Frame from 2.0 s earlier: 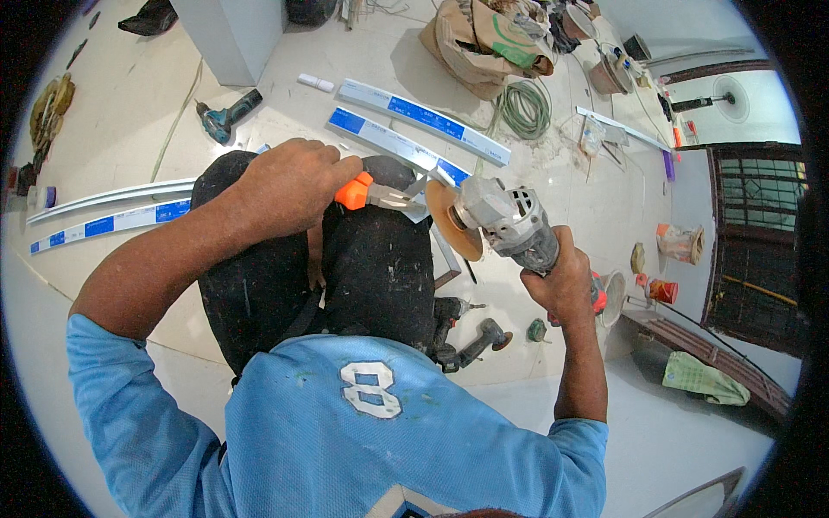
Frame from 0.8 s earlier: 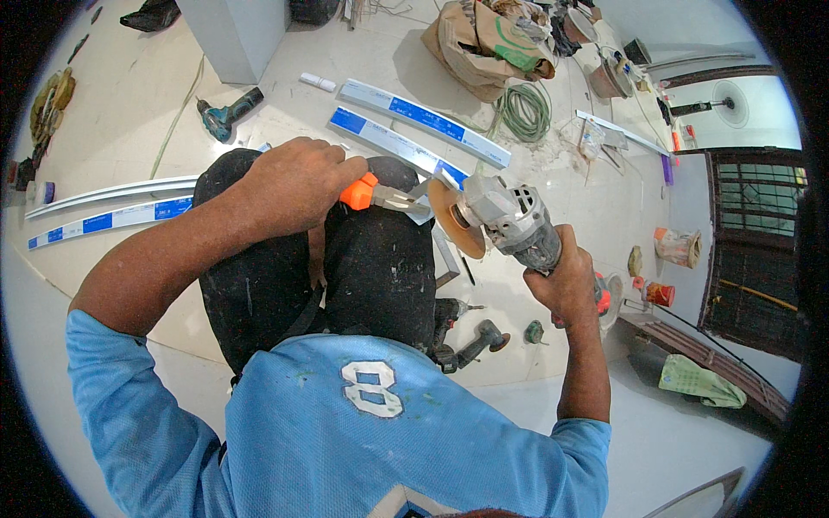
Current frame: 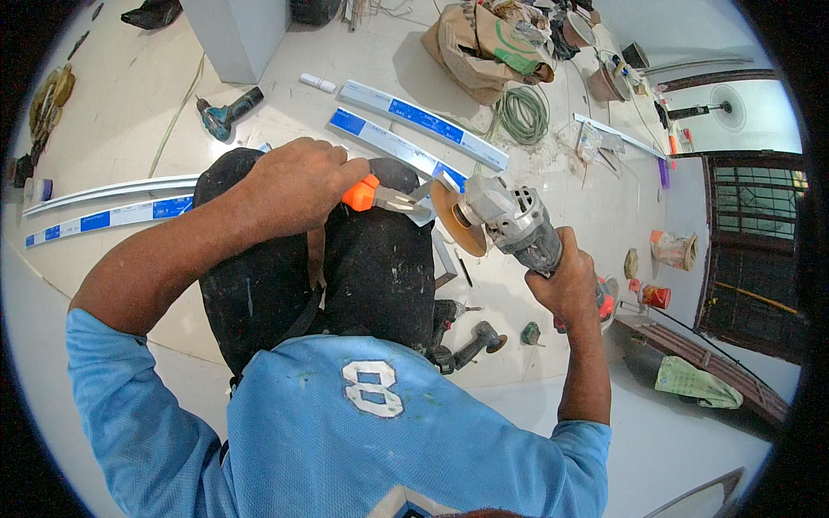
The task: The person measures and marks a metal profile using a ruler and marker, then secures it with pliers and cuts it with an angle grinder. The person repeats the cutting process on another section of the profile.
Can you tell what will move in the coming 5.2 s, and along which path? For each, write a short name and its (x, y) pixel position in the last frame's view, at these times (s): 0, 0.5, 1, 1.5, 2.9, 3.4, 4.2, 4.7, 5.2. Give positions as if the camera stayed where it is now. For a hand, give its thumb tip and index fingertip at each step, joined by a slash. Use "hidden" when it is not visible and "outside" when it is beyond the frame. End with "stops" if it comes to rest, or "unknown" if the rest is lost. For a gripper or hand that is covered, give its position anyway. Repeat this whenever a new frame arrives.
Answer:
cordless angle grinder: (523, 232) (525, 231) (524, 230) (526, 232) (506, 260) (509, 263) (525, 279) (501, 284) (508, 275)
orange-handled pliers: (367, 193) (368, 194) (367, 193) (368, 194) (352, 195) (353, 195) (328, 181) (312, 167) (347, 162)
small aluminium profile offcut: (422, 205) (425, 206) (421, 205) (423, 206) (413, 204) (418, 204) (386, 188) (370, 154) (390, 123)
left hand: (323, 215)/(348, 170) (326, 194)/(347, 174) (325, 195)/(344, 175) (327, 194)/(348, 174) (330, 179)/(340, 168) (332, 180)/(342, 167) (311, 184)/(334, 166) (309, 197)/(313, 183) (360, 172)/(356, 172)
right hand: (533, 271)/(552, 238) (538, 272)/(555, 240) (536, 272)/(555, 240) (537, 274)/(555, 241) (513, 293)/(537, 271) (516, 298)/(539, 277) (501, 303)/(519, 283) (500, 280)/(494, 274) (500, 272)/(498, 271)

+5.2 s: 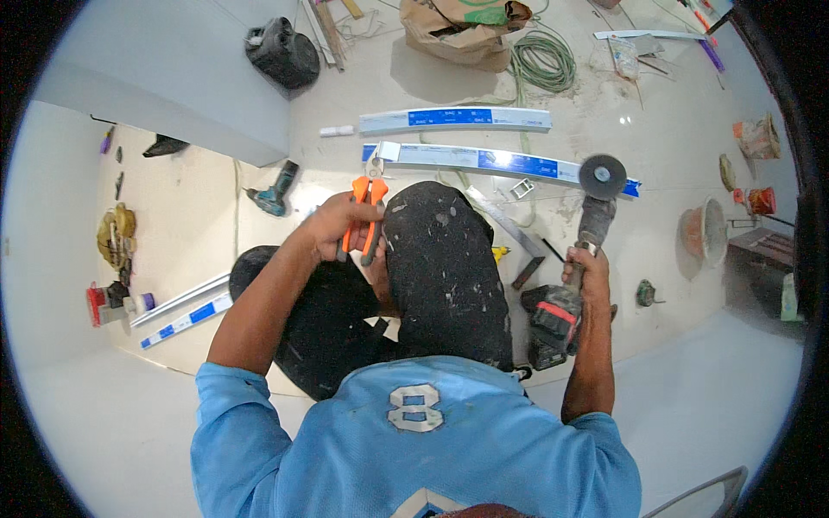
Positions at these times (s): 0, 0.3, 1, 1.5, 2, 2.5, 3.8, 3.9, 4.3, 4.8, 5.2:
cordless angle grinder: (586, 246) (546, 202) (494, 181) (454, 146) (457, 148) (486, 170) (471, 157) stops
orange-handled pliers: (367, 205) (410, 190) (437, 194) (434, 194) (428, 199) (439, 195) (449, 191) stops
small aluminium profile offcut: (387, 152) (408, 153) (428, 161) (427, 159) (435, 161) (429, 157) stops
left hand: (380, 209)/(381, 208) (421, 181)/(425, 187) (431, 179)/(449, 193) (433, 180)/(449, 192) (431, 189)/(438, 201) (445, 185)/(451, 194) (426, 184)/(457, 186) stops
right hand: (575, 246)/(575, 244) (528, 223)/(536, 217) (490, 217)/(497, 210) (452, 164)/(450, 162) (452, 163)/(451, 165) (483, 207)/(488, 201) (468, 184)/(478, 172) (468, 186)/(477, 174) stops

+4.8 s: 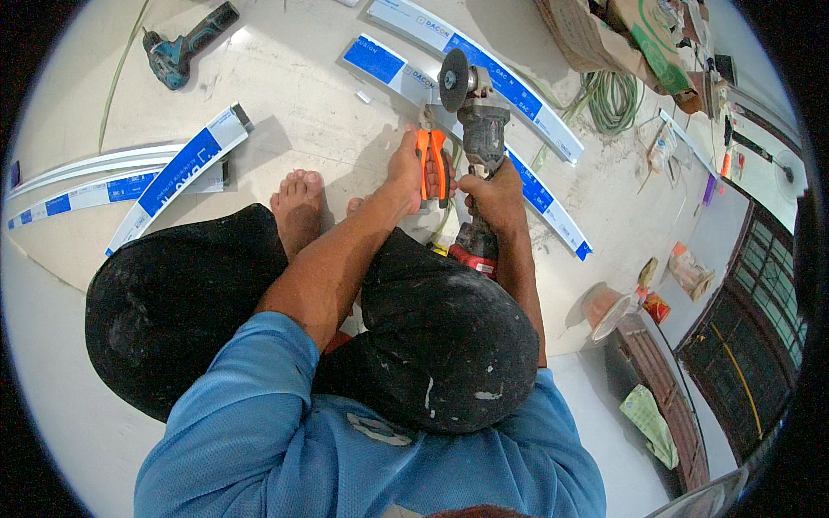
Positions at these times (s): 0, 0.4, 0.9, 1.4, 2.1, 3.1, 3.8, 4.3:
cordless angle grinder: (483, 149) (491, 147) (486, 149) (484, 147) (482, 146) (484, 154) (486, 155) (488, 165)
right hand: (460, 181)/(474, 165) (465, 178)/(480, 165) (459, 181)/(477, 167) (463, 179)/(478, 164) (456, 179)/(474, 164) (462, 186)/(475, 177) (467, 198)/(482, 183) (467, 211)/(483, 195)

